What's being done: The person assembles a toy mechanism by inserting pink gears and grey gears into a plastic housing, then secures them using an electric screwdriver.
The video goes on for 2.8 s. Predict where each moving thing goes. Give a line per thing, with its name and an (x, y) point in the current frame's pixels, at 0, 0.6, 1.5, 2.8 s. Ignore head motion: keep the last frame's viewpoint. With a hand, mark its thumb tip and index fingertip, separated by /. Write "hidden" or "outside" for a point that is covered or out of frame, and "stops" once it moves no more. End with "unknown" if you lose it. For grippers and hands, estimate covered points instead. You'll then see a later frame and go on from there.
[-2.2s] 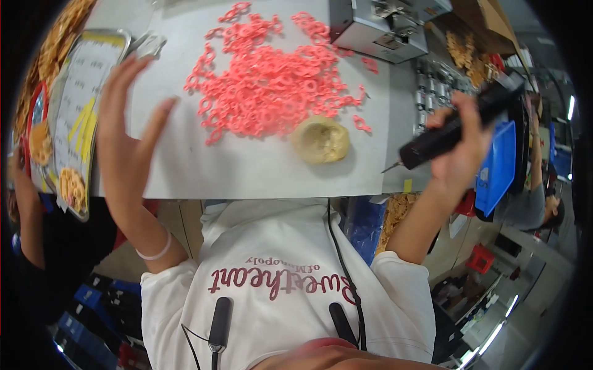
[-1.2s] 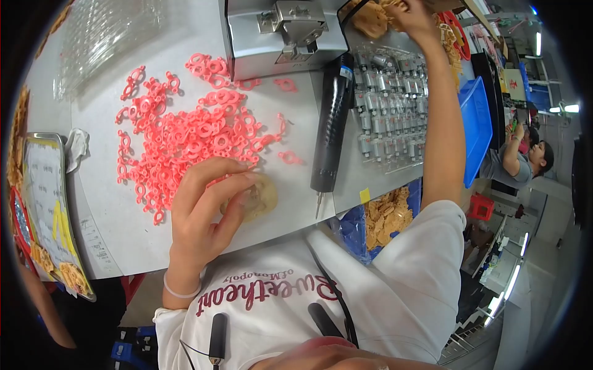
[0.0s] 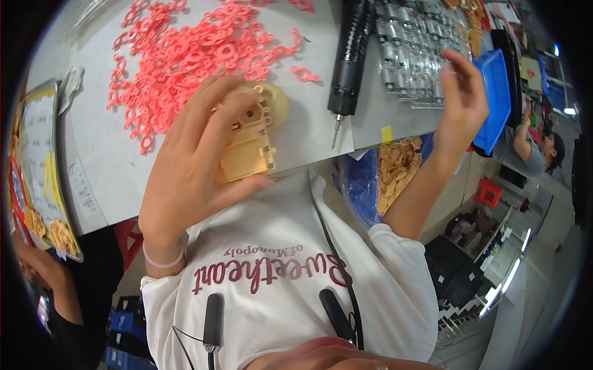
tan plastic housing: (243, 137) (244, 141) (254, 138) (251, 147)
small grey motor: hidden (455, 69) (263, 112) (256, 111)
pink plastic ring bracket: (304, 74) (304, 74) (304, 74) (263, 117)
left hand: (256, 175)/(255, 97) (258, 172)/(253, 98) (268, 173)/(241, 74) (270, 176)/(244, 78)
right hand: (439, 67)/(444, 51) (445, 62)/(447, 46) (327, 70)/(319, 51) (269, 122)/(263, 105)

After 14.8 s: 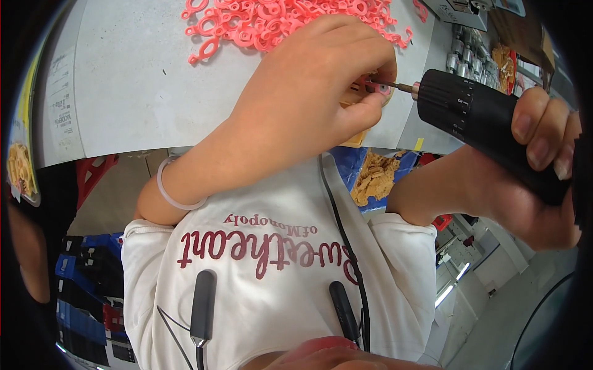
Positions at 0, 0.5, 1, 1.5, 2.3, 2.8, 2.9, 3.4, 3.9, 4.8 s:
black electric screwdriver: hidden (487, 145) (486, 149) (499, 154) (445, 90) (392, 74) stops
left hand: (379, 93)/(374, 76) (368, 90)/(380, 76) (373, 94)/(379, 79) (381, 98)/(385, 72) (230, 244)/(242, 197) (277, 172)/(285, 161) (272, 176)/(278, 166) (267, 169)/(273, 150) (249, 160)/(259, 135) (302, 29)/(345, 18)

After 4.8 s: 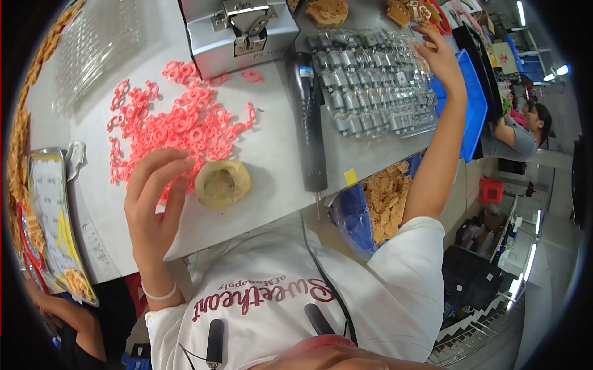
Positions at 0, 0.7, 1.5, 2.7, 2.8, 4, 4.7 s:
tan plastic housing: (404, 13) (415, 7) (220, 206) (227, 200) (226, 202) (221, 215) hidden
small grey motor: hidden hidden hidden (388, 107) (369, 115) (232, 189) hidden
left hand: (177, 179)/(185, 161) (162, 183)/(165, 165) (259, 230)/(219, 173) (248, 222)/(225, 165) (249, 222)/(224, 165) (246, 228)/(211, 165) unknown
right hand: (413, 43)/(411, 27) (416, 10)/outside (250, 178)/(239, 139) (383, 108)/(388, 92) (359, 119)/(361, 98) (235, 164)/(223, 151) (181, 143)/(172, 135)

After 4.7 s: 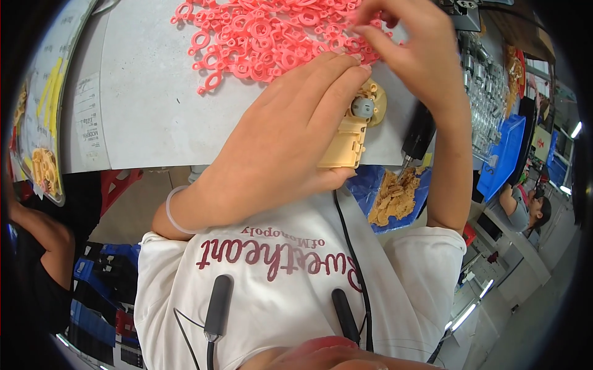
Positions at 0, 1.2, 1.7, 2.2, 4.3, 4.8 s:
pink plastic ring bracket: (354, 22) (358, 112) (364, 108) (359, 109) hidden (368, 111)
right hand: (366, 24)/(381, 10) (370, 109)/(373, 96) (354, 124)/(367, 93) (361, 121)/(380, 106) unknown

